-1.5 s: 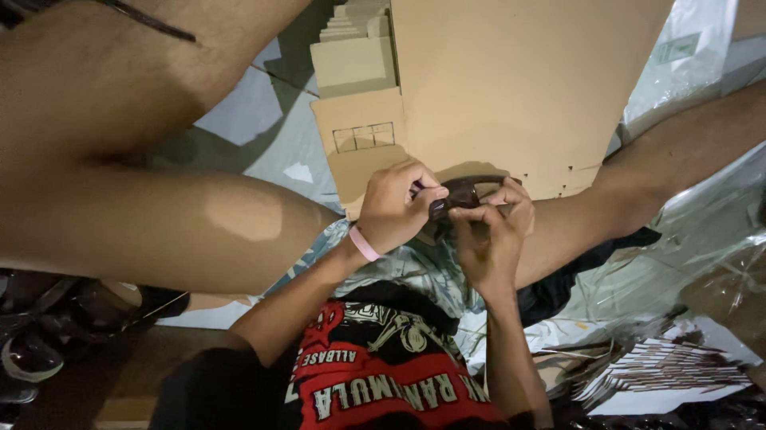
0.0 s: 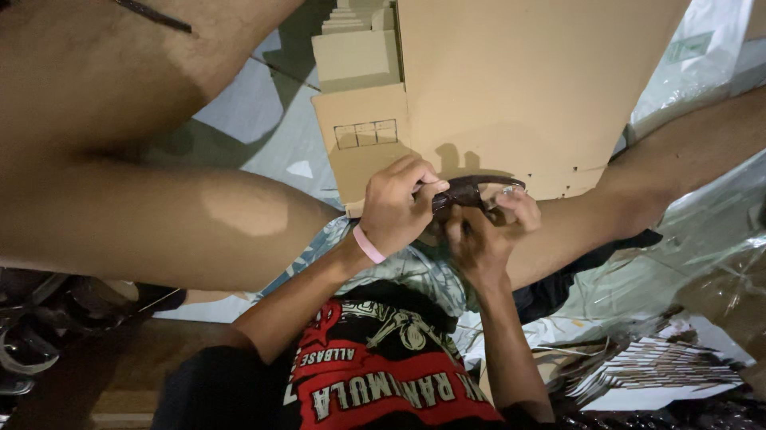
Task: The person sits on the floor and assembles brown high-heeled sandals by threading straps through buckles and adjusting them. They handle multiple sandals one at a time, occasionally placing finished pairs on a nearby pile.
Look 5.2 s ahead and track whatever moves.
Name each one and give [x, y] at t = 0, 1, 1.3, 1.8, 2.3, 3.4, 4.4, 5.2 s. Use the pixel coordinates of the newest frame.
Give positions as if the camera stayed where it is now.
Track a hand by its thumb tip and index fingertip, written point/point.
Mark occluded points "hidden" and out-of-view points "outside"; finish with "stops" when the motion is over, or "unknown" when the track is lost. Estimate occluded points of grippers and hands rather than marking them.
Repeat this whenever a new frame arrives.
brown strappy pointed sandal: [455, 197] [455, 201] [454, 201] [449, 213] [446, 225] [459, 143] [452, 143] [447, 152]
left hand: [443, 182]/[431, 186] [442, 190]/[436, 189] [444, 185]/[433, 189] [435, 221]/[433, 209] [449, 244]/[446, 210] [441, 152]/[452, 139] [456, 133]/[462, 88] [444, 134]/[455, 95]
right hand: [456, 209]/[463, 214] [456, 213]/[464, 213] [461, 217]/[470, 216] [491, 219]/[489, 206] [492, 225]/[494, 203] [484, 154]/[488, 141] [502, 130]/[498, 116] [493, 150]/[498, 131]

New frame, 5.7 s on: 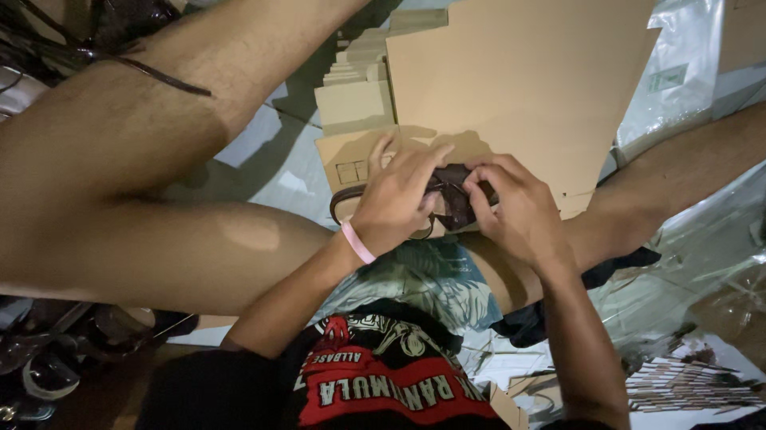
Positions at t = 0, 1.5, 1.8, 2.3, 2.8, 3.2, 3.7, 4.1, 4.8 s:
brown strappy pointed sandal: [438, 195] [436, 194] [435, 197] [434, 211] [436, 213] [436, 213] [437, 210] [436, 210] [437, 222]
left hand: [432, 197]/[449, 145] [442, 185]/[437, 159] [430, 184]/[426, 170] [432, 195]/[431, 186] [437, 195]/[436, 186] [436, 193]/[433, 190] [436, 195]/[430, 187] [426, 197]/[423, 190] [446, 198]/[423, 199]
right hand: [472, 189]/[473, 182] [488, 174]/[489, 163] [471, 205]/[479, 193] [471, 217]/[477, 203] [472, 221]/[474, 200] [445, 202]/[453, 188] [445, 201]/[457, 197] [439, 199]/[451, 195] [442, 231]/[465, 219]

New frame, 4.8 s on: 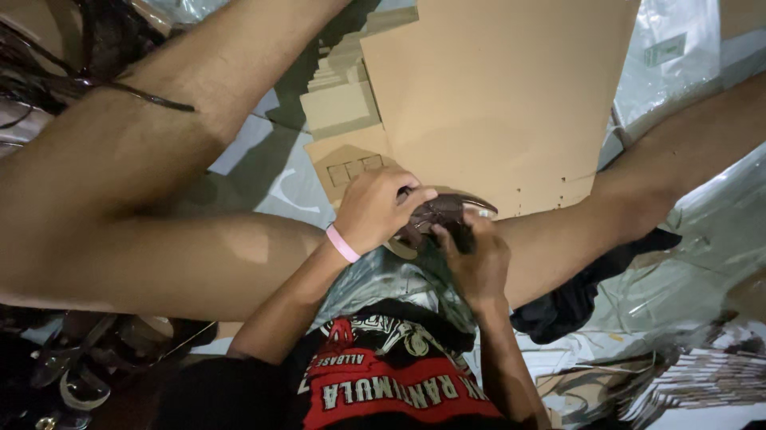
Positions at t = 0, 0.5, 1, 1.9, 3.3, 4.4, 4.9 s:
brown strappy pointed sandal: [429, 217] [434, 173] [427, 168] [428, 169] [430, 178] [427, 178] [430, 184]
left hand: [432, 192]/[412, 195] [426, 190]/[430, 149] [425, 173]/[422, 140] [433, 183]/[419, 145] [415, 167]/[413, 163] [409, 165]/[410, 158] [415, 176]/[409, 142]
right hand: [437, 227]/[458, 213] [468, 193]/[487, 165] [464, 168]/[472, 160] [459, 169]/[463, 167] [450, 162]/[456, 158] [450, 166]/[458, 162] [471, 175]/[470, 164]

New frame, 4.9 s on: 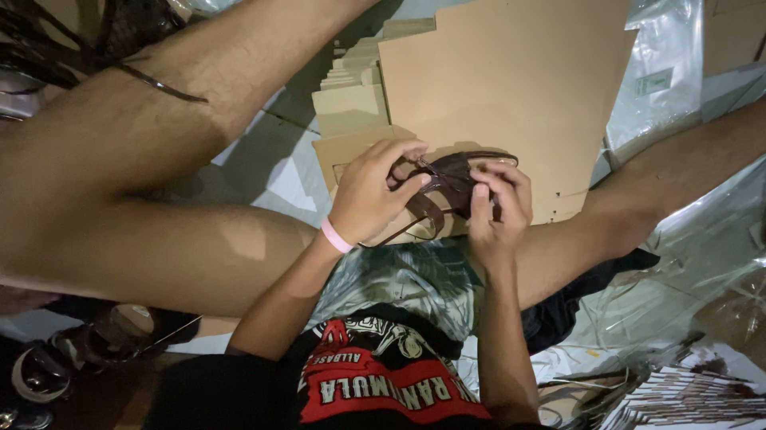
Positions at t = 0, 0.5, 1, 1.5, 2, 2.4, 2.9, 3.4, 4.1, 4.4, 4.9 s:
brown strappy pointed sandal: [439, 189] [439, 188] [445, 194] [447, 195] [448, 192] [446, 188] [445, 198] [358, 226] [266, 109] outside [75, 192]
left hand: [427, 179]/[423, 147] [444, 173]/[428, 147] [438, 231]/[424, 151] [437, 227]/[437, 156] [436, 223]/[435, 152] [441, 182]/[441, 161] [451, 190]/[444, 152] [334, 214]/[329, 169] [50, 407]/[25, 402] outside [18, 218]/outside
right hand: [478, 183]/[478, 173] [480, 183]/[481, 173] [482, 197]/[486, 190] [492, 196]/[494, 181] [486, 192]/[488, 177] [490, 183]/[485, 173] [494, 169]/[488, 156] [499, 185]/[511, 146] [442, 74]/[427, 14] [222, 157]/[164, 26] outside

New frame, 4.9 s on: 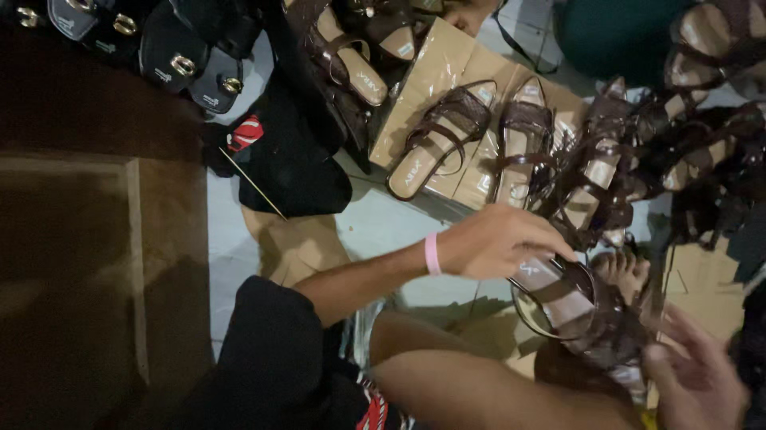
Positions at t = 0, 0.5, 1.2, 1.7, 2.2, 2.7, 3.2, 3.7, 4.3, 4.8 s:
brown strappy pointed sandal: [580, 311] [543, 260] [543, 167] stops
brown strappy pointed sandal: [335, 48] [335, 48] [313, 39] [502, 113] [498, 104] stops
pair of brown pearl sandals: [341, 119] [341, 119] [341, 119] [341, 119] [307, 114] stops
brown pearl mule sandal: [385, 24] [385, 24] [385, 24] [385, 24] [385, 24] [385, 24] [385, 24] [333, 37] [266, 93] [266, 93]
left hand: [539, 258]/[576, 252] [444, 182]/[445, 174] [302, 69]/[282, 41] [500, 151]/[500, 107] [337, 138]/[321, 103] [311, 155]/[272, 114] [318, 153]/[282, 110] [319, 149]/[285, 105] [319, 176]/[307, 150] [319, 174]/[312, 163]
right hand: [661, 328]/[676, 295] [573, 306]/[566, 287] [534, 260]/[557, 223] [561, 267]/[555, 246] [562, 266]/[554, 245] [567, 262]/[563, 244] [454, 111]/[470, 50] [320, 83]/[328, 43] [297, 113]/[306, 66] outside

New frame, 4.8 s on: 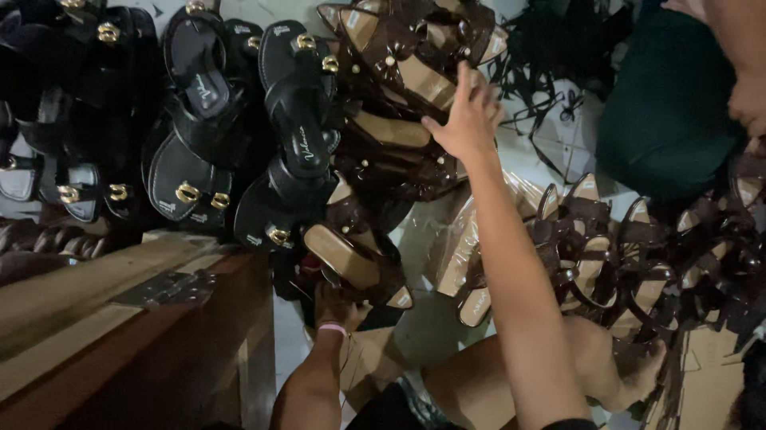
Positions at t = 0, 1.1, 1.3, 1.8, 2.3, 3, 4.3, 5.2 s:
pair of brown pearl sandals: [425, 81] [402, 269] [404, 247] [411, 243] stops
pair of brown pearl sandals: hidden [399, 88] [399, 88] [399, 88] [398, 86] [486, 98] [406, 225] [406, 225]
brown pearl mule sandal: [445, 36] [445, 36] [445, 36] [445, 36] [445, 36] [445, 36] [445, 36] [495, 43]
left hand: [378, 299]/[365, 282] [376, 296]/[360, 276] [381, 292]/[356, 263] [381, 299]/[356, 267] [384, 290]/[355, 257] [382, 295]/[355, 265] [381, 300]/[353, 269] [383, 294]/[357, 262]
right hand: [409, 111]/[453, 31] [395, 300]/[433, 271] [400, 284]/[429, 255] [448, 128]/[421, 81] [431, 116]/[410, 83] [523, 157]/[542, 149] [400, 275]/[416, 263] [496, 67]/[513, 63]

